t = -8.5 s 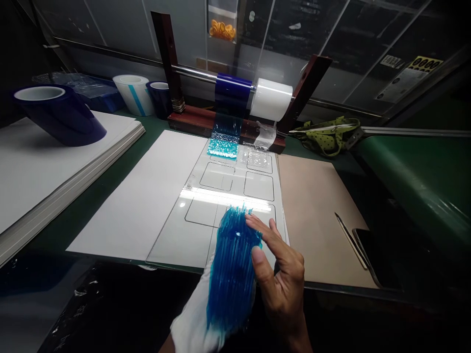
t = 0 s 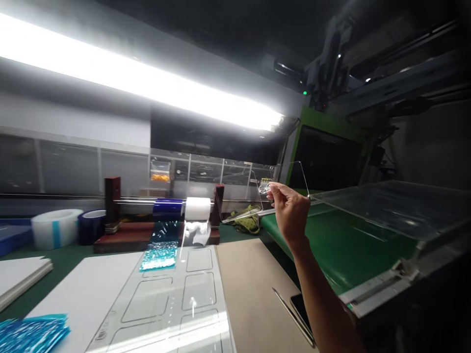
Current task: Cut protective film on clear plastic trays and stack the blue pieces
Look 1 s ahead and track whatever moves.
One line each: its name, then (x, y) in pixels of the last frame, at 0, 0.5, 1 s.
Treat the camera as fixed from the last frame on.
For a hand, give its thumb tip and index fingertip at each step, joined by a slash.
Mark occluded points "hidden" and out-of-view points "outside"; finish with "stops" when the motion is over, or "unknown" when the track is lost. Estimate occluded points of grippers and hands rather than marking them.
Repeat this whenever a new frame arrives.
clear plastic tray: (254, 184) (131, 132) (13, 122)
clear plastic tray: (296, 182) (267, 118) (250, 87)
right hand: (271, 185)/(266, 186) (223, 143)/(219, 128) (175, 135)/(168, 113)

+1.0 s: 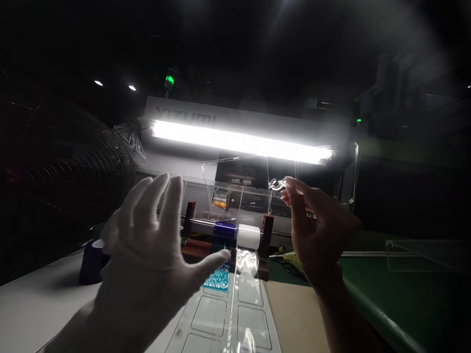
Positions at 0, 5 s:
clear plastic tray: (325, 176) outside
right hand: (289, 191)/(285, 182) outside

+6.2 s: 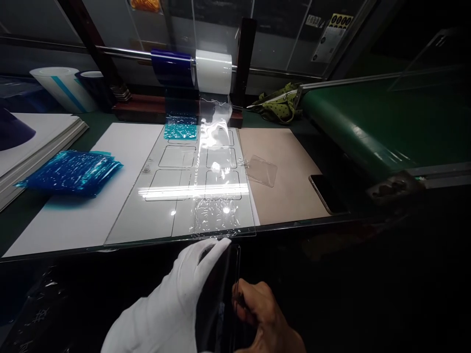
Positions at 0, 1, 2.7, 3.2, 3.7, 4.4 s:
slim metal utility knife: (239, 294) (299, 186) stops
clear plastic tray: (219, 294) (223, 252) (217, 186) stops
clear plastic tray: (261, 171) (261, 171) (261, 171) (261, 171) (258, 201) (245, 238)
left hand: (229, 339)/(227, 242) (162, 228)/(247, 235) unknown
right hand: outside/(236, 318) (292, 165)/(295, 159) (217, 192)/(209, 156) (241, 153)/(247, 148) (267, 183)/(261, 185) (275, 207)/(257, 215)

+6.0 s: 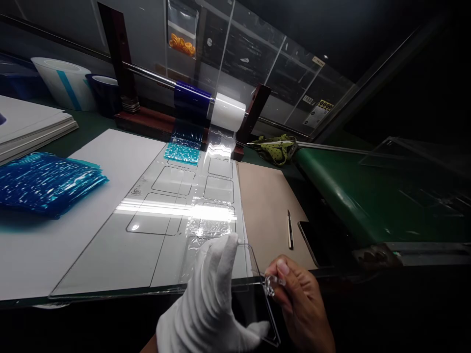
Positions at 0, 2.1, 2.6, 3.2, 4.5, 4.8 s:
slim metal utility knife: (289, 229) (289, 229) (288, 218) (236, 284) (277, 296) (313, 315)
clear plastic tray: (249, 292) hidden (196, 265) (210, 289) (256, 292) (255, 278)
right hand: (278, 259)/(266, 283) (368, 278)/(352, 277) (284, 212)/(286, 211) (229, 335)/(232, 303) outside/(284, 318) (285, 336)/(314, 327)

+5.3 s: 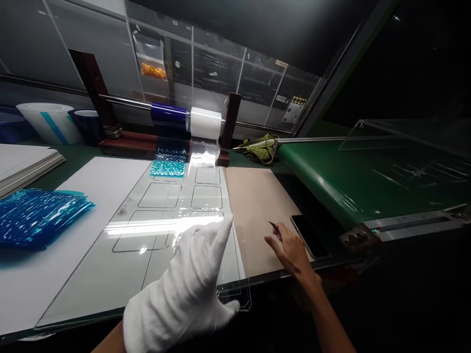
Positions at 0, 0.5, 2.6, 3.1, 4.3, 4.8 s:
slim metal utility knife: (277, 231) (281, 232) (281, 232) (246, 224) (244, 231) (256, 233)
clear plastic tray: (230, 267) (208, 217) (203, 197) stops
left hand: (229, 289)/(233, 220) (218, 230)/(181, 190) (145, 232)/(118, 215) (150, 261)/(169, 241) (148, 264)/(165, 250) (161, 226)/(174, 214)
right hand: (266, 236)/(272, 238) (207, 274)/(238, 223) (254, 208)/(255, 201) (243, 224)/(240, 225) (232, 233)/(219, 239) (244, 233)/(233, 238)

